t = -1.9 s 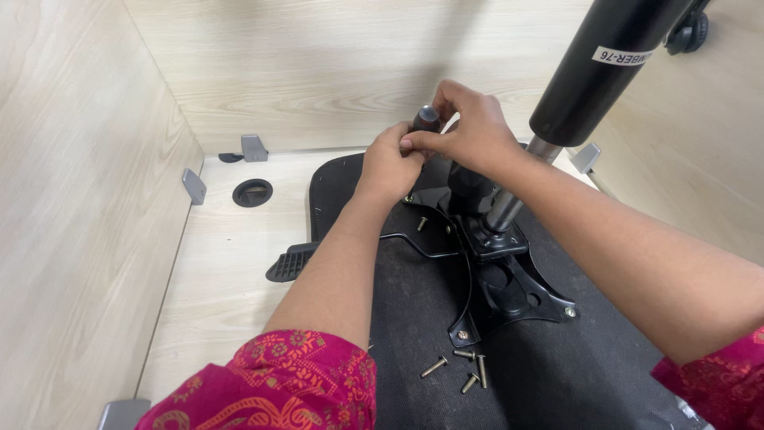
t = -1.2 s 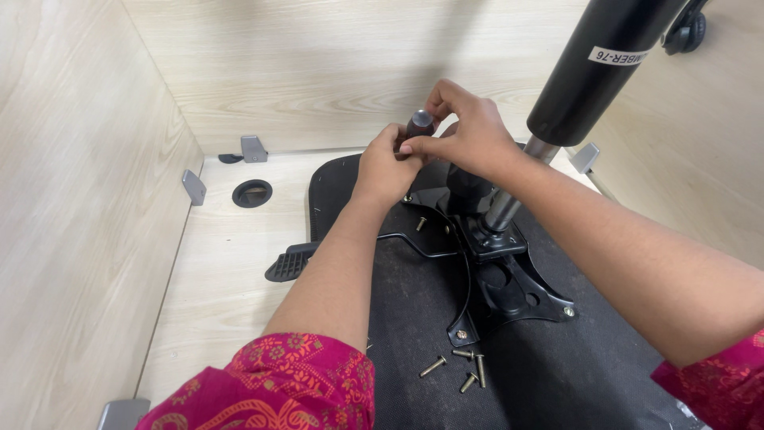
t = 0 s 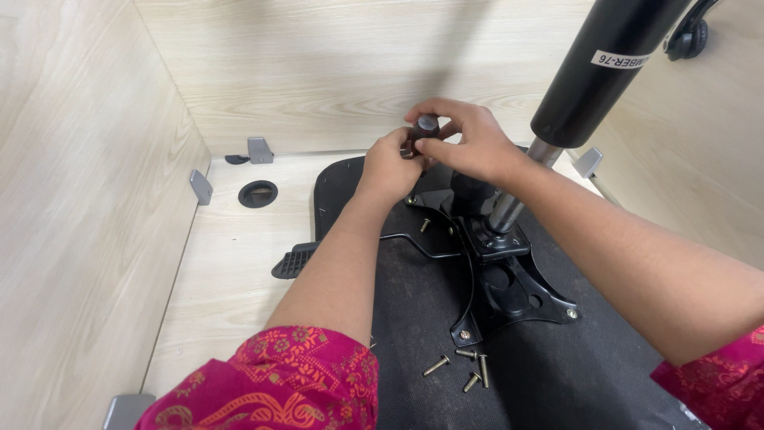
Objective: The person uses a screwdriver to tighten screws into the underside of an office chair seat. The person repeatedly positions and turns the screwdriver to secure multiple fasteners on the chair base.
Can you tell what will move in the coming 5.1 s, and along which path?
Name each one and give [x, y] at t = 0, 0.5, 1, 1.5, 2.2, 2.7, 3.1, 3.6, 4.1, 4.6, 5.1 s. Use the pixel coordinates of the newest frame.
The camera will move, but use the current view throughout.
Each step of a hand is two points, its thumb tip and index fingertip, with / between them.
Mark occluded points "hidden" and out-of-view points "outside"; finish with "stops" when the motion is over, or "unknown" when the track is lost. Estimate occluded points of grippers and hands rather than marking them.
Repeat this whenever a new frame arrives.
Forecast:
red and black screwdriver: [421, 135] [424, 132] [425, 133] [429, 128] [422, 132] [422, 129] [421, 131] [419, 134] [433, 135] [434, 136] [446, 159]
left hand: [434, 158]/[422, 137] [439, 164]/[413, 133] [430, 150]/[421, 129] [435, 156]/[423, 132] [443, 146]/[414, 134] [435, 146]/[420, 133] [423, 145]/[420, 135] [435, 153]/[420, 135] [425, 161]/[426, 136] [437, 163]/[422, 139] [405, 180]/[404, 162]
right hand: [419, 148]/[412, 121] [409, 151]/[433, 129] [415, 138]/[406, 114] [410, 145]/[440, 126] [417, 127]/[418, 108] [408, 137]/[428, 116] [412, 141]/[404, 102] [411, 143]/[425, 114] [415, 148]/[445, 128] [418, 152]/[439, 136] [440, 156]/[450, 136]

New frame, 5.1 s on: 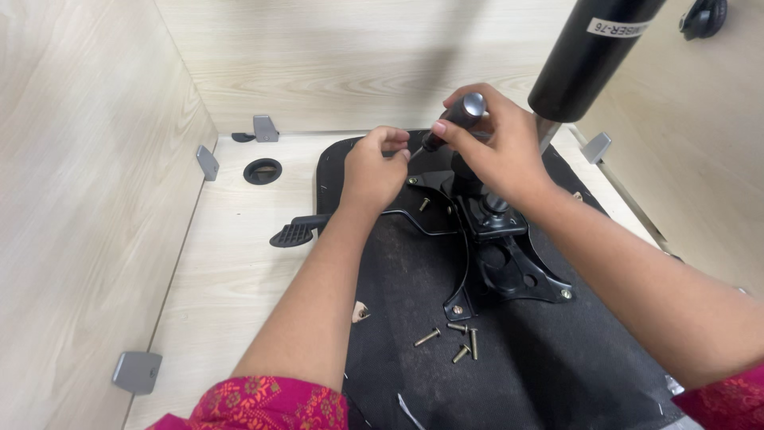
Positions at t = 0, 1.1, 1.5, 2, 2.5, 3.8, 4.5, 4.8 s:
red and black screwdriver: [444, 129] [483, 261] [485, 270] [479, 271] [476, 276] [478, 306] [458, 318] [458, 322]
brass screw: [427, 337] [430, 350] [412, 313] [333, 292] [352, 316] outside outside outside
left hand: [405, 153]/[404, 135] [431, 376]/[419, 341] [406, 323]/[406, 318] [336, 298]/[342, 280] [353, 324]/[357, 309] outside outside outside
right hand: [438, 125]/[449, 106] [547, 243]/[519, 257] [545, 254]/[518, 268] [540, 255]/[515, 269] [542, 260]/[523, 276] [548, 289]/[524, 308] [526, 290]/[504, 304] [525, 292]/[503, 306]

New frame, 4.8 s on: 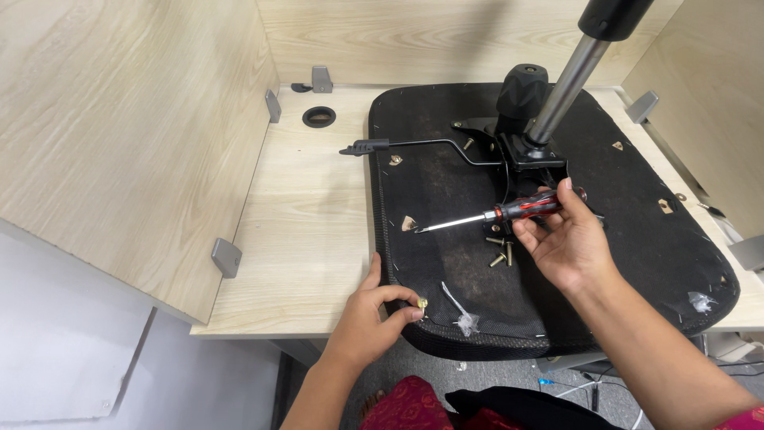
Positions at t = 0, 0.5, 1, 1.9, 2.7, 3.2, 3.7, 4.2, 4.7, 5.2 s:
red and black screwdriver: [504, 213] [504, 211] [499, 195] [473, 178] [463, 180] [469, 177] [468, 177] [459, 183] [444, 189] [441, 184]
brass screw: [421, 305] [412, 278] [407, 269] [399, 263] [404, 264] [403, 262] [404, 262] [405, 261] [405, 262] [401, 266]
black office chair seat with post: [532, 195] [532, 186] [530, 171] stops
left hand: [425, 310]/[419, 306] [410, 287]/[406, 280] [409, 278]/[414, 268] [408, 274]/[407, 264] [411, 272]/[407, 264] [411, 270]/[405, 265] [412, 269]/[406, 264] [414, 269]/[406, 265] [414, 274]/[409, 263] [438, 314]/[412, 242]
right hand: [567, 179]/[545, 196] [566, 178]/[546, 198] [559, 159]/[537, 169] [517, 128]/[499, 134] [490, 141]/[474, 143] [508, 127]/[488, 130] [495, 136]/[477, 137] [485, 143]/[468, 141] [454, 170]/[438, 148] [448, 171]/[435, 154]

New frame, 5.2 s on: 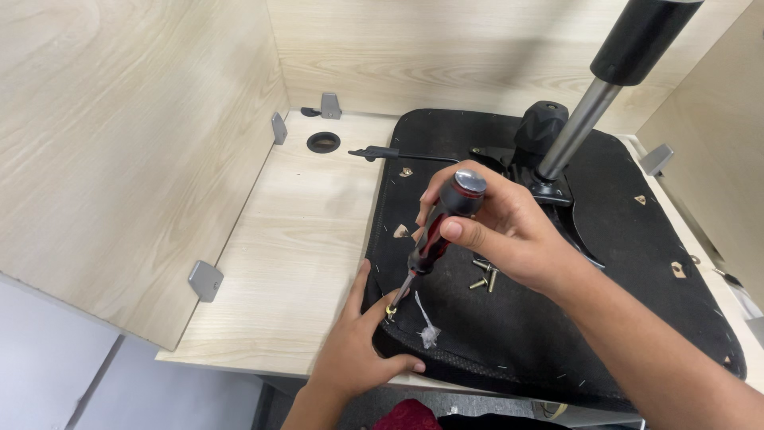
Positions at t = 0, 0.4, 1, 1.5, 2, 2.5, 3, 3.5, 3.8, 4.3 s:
red and black screwdriver: [432, 242] [427, 233] [412, 225] [402, 227] [398, 230] [398, 238] [408, 236] stops
brass screw: [390, 313] [394, 306] [396, 294] [395, 300] [393, 301] [366, 297] [374, 300] [367, 297] stops
left hand: [424, 372]/[406, 288] [421, 362]/[409, 286] [402, 307]/[401, 293] [397, 310]/[397, 303] [394, 313]/[396, 304] [379, 298]/[404, 248] [415, 266]/[418, 224] [411, 269]/[422, 229] [410, 268]/[421, 224] [407, 257]/[412, 219]
right hand: [440, 230]/[430, 209] [434, 215]/[424, 195] [412, 206]/[409, 189] [403, 213]/[403, 197] [405, 231]/[383, 179] [400, 265]/[387, 204] [390, 280]/[407, 215] [407, 250]/[397, 195] [403, 255]/[374, 198] [400, 266]/[408, 216]

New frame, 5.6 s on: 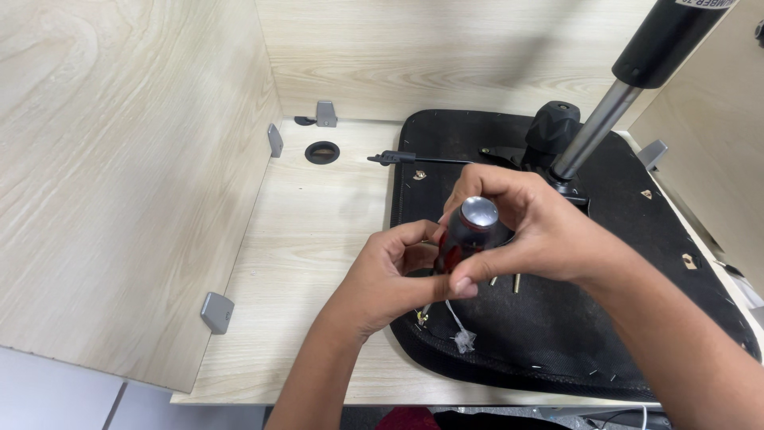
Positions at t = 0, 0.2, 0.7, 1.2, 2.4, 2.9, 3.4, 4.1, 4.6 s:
red and black screwdriver: [456, 251] [461, 255] [451, 250] [449, 248] [441, 251] [437, 251] [441, 246] [451, 249] [454, 249]
left hand: [468, 290]/[460, 255] [462, 293]/[463, 260] [468, 288]/[457, 242] [453, 276]/[447, 259] [457, 289]/[445, 256] [450, 283]/[443, 243] [436, 268]/[434, 235] [456, 278]/[444, 247] [459, 276]/[445, 235]
right hand: [458, 280]/[465, 233] [471, 295]/[440, 233] [453, 280]/[452, 229] [454, 277]/[426, 239] [428, 289]/[444, 227] [449, 275]/[422, 222] [464, 247]/[419, 201] [446, 281]/[432, 224] [458, 280]/[451, 232]

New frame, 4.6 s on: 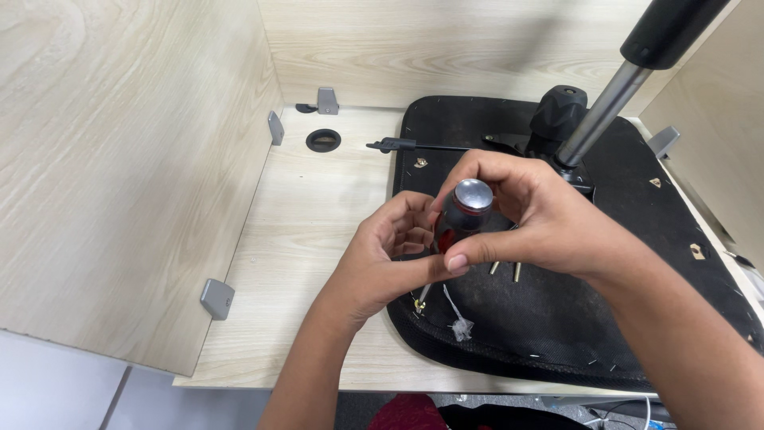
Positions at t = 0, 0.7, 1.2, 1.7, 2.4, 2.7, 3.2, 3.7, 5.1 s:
left hand: [458, 263]/[445, 221] [443, 236]/[453, 228] [463, 272]/[456, 226] [444, 248]/[446, 219] [448, 251]/[447, 234] [453, 261]/[443, 223] [448, 253]/[452, 229] [435, 237]/[442, 224] [462, 259]/[449, 228]
right hand: [455, 267]/[449, 218] [468, 234]/[439, 195] [455, 261]/[474, 219] [456, 242]/[429, 196] [461, 222]/[423, 177] [450, 245]/[441, 196] [462, 232]/[427, 169] [453, 240]/[440, 181] [428, 242]/[458, 197]

